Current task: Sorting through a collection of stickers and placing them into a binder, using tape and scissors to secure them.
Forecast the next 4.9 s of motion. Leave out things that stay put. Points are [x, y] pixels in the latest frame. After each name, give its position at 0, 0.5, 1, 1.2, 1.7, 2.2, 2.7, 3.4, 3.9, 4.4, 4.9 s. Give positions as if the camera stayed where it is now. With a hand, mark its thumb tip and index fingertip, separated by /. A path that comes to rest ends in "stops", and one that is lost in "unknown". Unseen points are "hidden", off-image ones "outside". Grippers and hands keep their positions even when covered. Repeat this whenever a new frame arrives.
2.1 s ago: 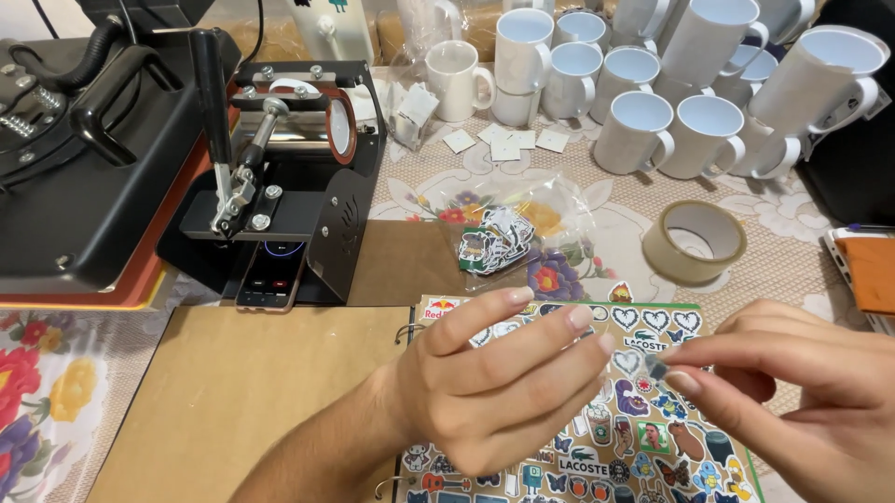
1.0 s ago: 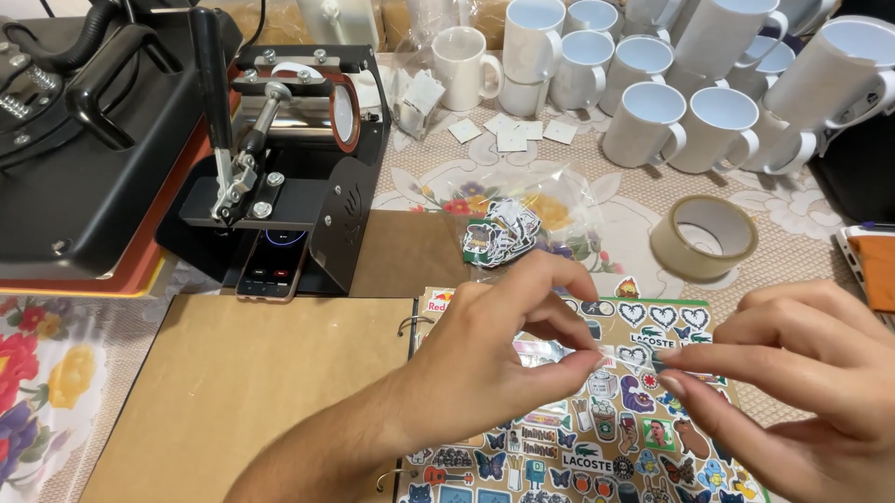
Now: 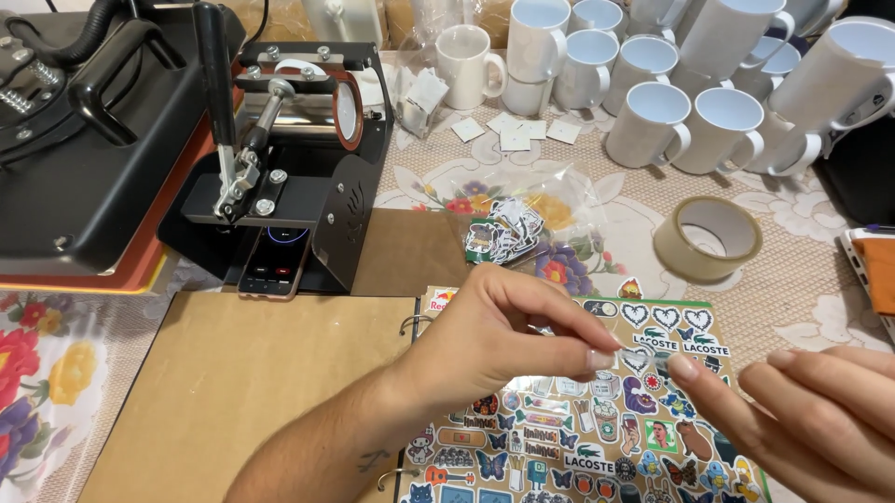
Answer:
black-handled scissors: hidden hidden hidden hidden hidden [828, 386] [839, 457] [875, 457] [809, 425] [802, 420] [667, 424]
small strip of clear tape: [643, 358] [677, 354] [640, 356] [641, 356] [653, 337] [656, 334] [643, 326] [660, 333] [675, 382] [665, 376] [661, 352]
left hand: [603, 365]/[613, 340] [571, 294]/[584, 270] [630, 366]/[635, 337] [634, 375]/[637, 339] [629, 347]/[621, 317] [626, 331]/[626, 327] [610, 336]/[617, 328] [621, 342]/[632, 321] [654, 387]/[651, 374] [654, 380]/[651, 367] [629, 351]/[639, 339]
right hand: [742, 392]/[688, 368] [708, 375]/[720, 346] [665, 374]/[671, 348] [669, 374]/[667, 348] [683, 347]/[678, 333] [722, 348]/[736, 250] [815, 470]/[839, 437] [829, 490]/[837, 446] [701, 432]/[772, 410] [685, 402]/[766, 396] [597, 471]/[631, 415]

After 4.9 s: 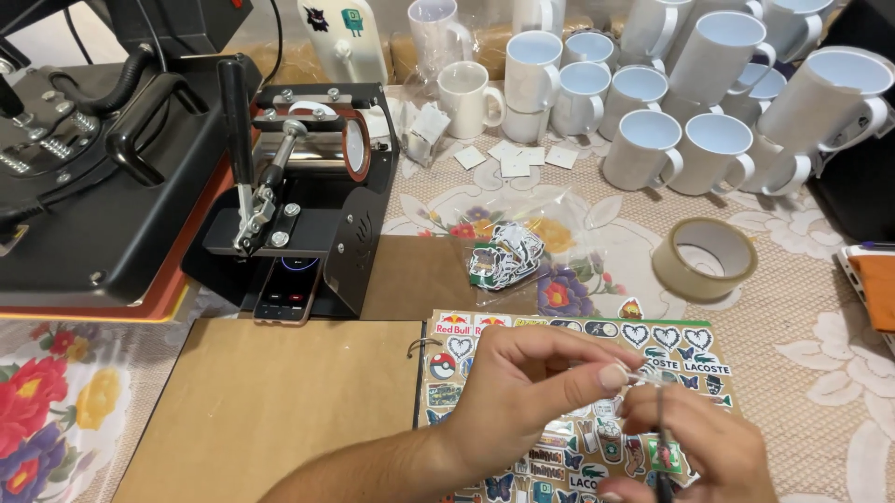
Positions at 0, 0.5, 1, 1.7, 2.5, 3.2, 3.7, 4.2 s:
black-handled scissors: [661, 447] [652, 438] [665, 428] [643, 384] [660, 389] [795, 372] [835, 425] [835, 425]
small strip of clear tape: [647, 377] [648, 373] [650, 370] [609, 338] [625, 346] [657, 340] [657, 383] [644, 315]
left hand: [617, 376]/[627, 365] [621, 370]/[630, 369] [620, 382]/[629, 357] [595, 337]/[599, 302] [606, 344]/[583, 258] [609, 370]/[602, 280] [618, 390]/[613, 310] [603, 388]/[591, 287]
right hand: [595, 494]/[628, 438] [586, 467]/[607, 406] [604, 432]/[624, 415] [654, 374]/[657, 346] [675, 406]/[673, 363] [822, 398]/[811, 388] [705, 412]/[706, 400] [659, 363]/[669, 368]

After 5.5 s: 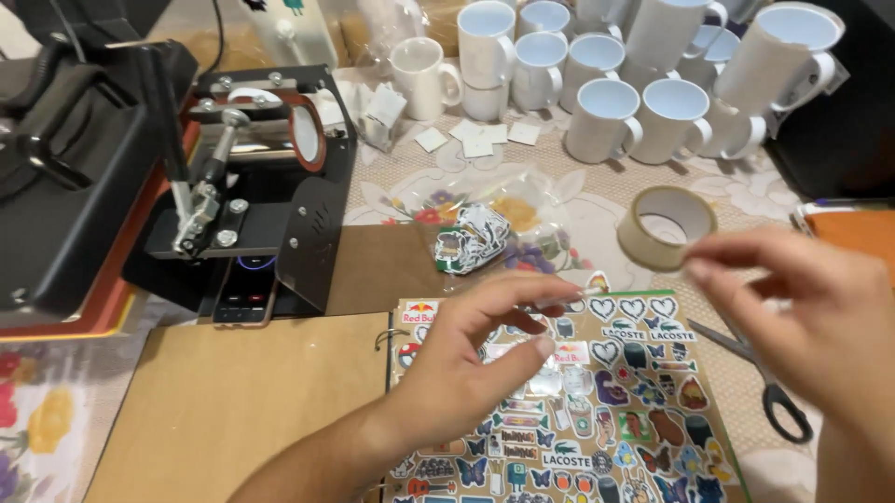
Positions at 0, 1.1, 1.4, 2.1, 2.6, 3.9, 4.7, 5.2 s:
black-handled scissors: [765, 373] [765, 373] [765, 373] [765, 373] [765, 373] hidden [674, 418] [689, 415]
small strip of clear tape: hidden [590, 331] [588, 334] [587, 319] [578, 334] [606, 392] [608, 391] [634, 367]
left hand: [546, 338]/[576, 291] [569, 346]/[564, 299] [564, 345]/[566, 331] [578, 344]/[574, 320] [574, 344]/[570, 335] [595, 403]/[588, 397] [590, 393]/[580, 380] [601, 457]/[616, 395]
right hand: [694, 268]/[688, 252] [631, 334]/[618, 320] [620, 328]/[601, 331] [595, 319]/[573, 342] [586, 338]/[563, 380] unknown

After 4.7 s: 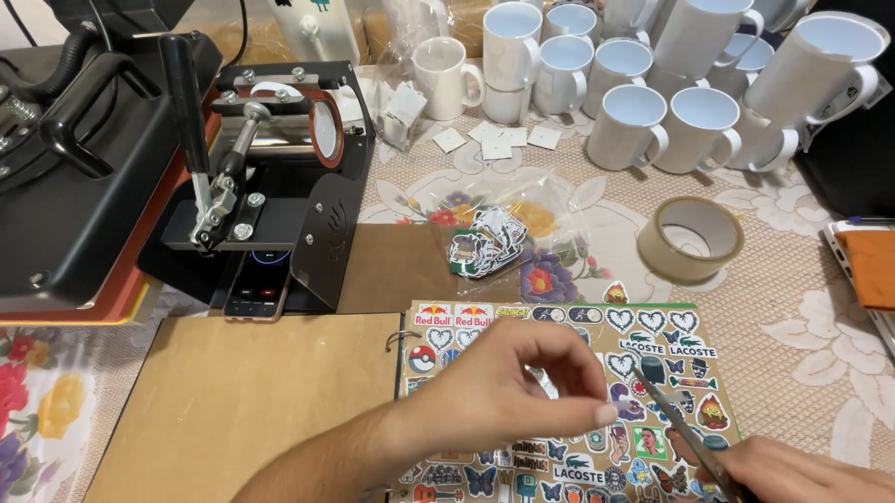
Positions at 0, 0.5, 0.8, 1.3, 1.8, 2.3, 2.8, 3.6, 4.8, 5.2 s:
black-handled scissors: [692, 440] [709, 439] [712, 438] [823, 361] [750, 330] stops
campfire sticker with white back: [615, 293] [615, 293] [615, 293] [615, 293] [615, 292] [621, 264] [646, 402] [648, 392] [405, 350] [330, 362]
small strip of clear tape: [626, 409] [656, 387] [661, 388] [680, 367] [655, 358] [634, 312] hidden hidden hidden hidden
left hand: [607, 411]/[596, 396] [618, 480]/[637, 416] [618, 478]/[648, 410] [589, 461]/[616, 372] [576, 453]/[584, 370] [582, 466]/[581, 373] [608, 422]/[632, 407] [596, 477]/[607, 404] [338, 403]/[337, 364] [322, 346]/[303, 347]
right hand: [709, 492]/[697, 487] [702, 431]/[728, 416] [697, 423]/[728, 416] [795, 409]/[821, 359] [631, 297]/[631, 288] [629, 271]/[631, 270] [681, 436]/[675, 421] [682, 447]/[660, 413] [445, 345]/[447, 345] [397, 354]/[397, 362]

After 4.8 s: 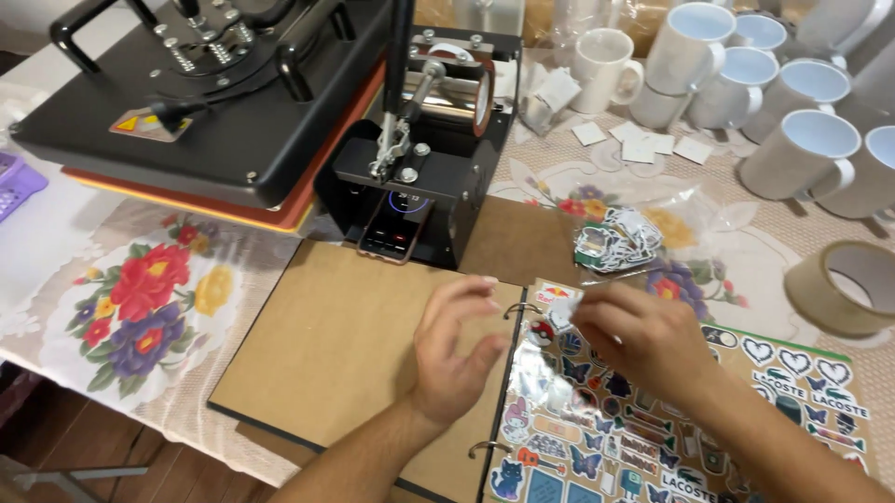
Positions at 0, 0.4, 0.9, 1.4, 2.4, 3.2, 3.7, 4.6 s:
campfire sticker with white back: [565, 312] [454, 289] [830, 348] [879, 340] [576, 237] [572, 237] [594, 224] [606, 250]
left hand: [502, 341]/[494, 309] [479, 290]/[462, 286] [540, 323]/[556, 317] [526, 264]/[537, 248] [515, 262]/[536, 239] [523, 267]/[529, 256] [512, 264]/[531, 244] [528, 256]/[550, 202]
right hand: [577, 322]/[580, 323] [544, 315]/[545, 322] [797, 399]/[801, 383] [700, 356]/[686, 329] [565, 242]/[566, 246] [560, 244]/[563, 248] [581, 231]/[588, 237] [572, 255]/[573, 256]

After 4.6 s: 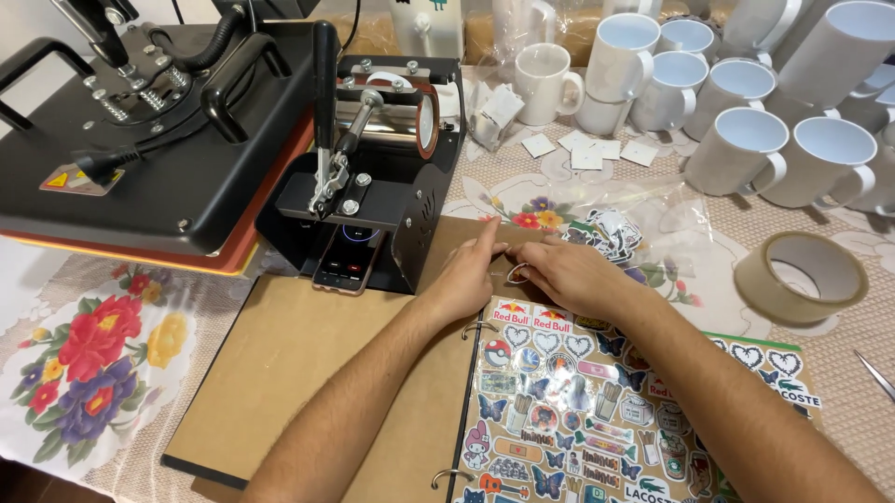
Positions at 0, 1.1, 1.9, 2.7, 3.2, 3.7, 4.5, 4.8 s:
campfire sticker with white back: [520, 274] [519, 268] [671, 402] [689, 407] [677, 401] [473, 297] hidden hidden
left hand: [481, 274]/[498, 218] [479, 275]/[480, 210] [402, 277]/[372, 242] [391, 275]/[396, 250] [384, 262]/[390, 249] [384, 263]/[389, 252] [395, 278]/[403, 264] [397, 279]/[403, 265]
right hand: [521, 269]/[524, 270] [521, 262]/[524, 262] [692, 420]/[685, 402] [710, 429]/[696, 409] [701, 444]/[677, 414] [437, 294]/[429, 288] [419, 261]/[415, 257] [417, 261]/[411, 259]

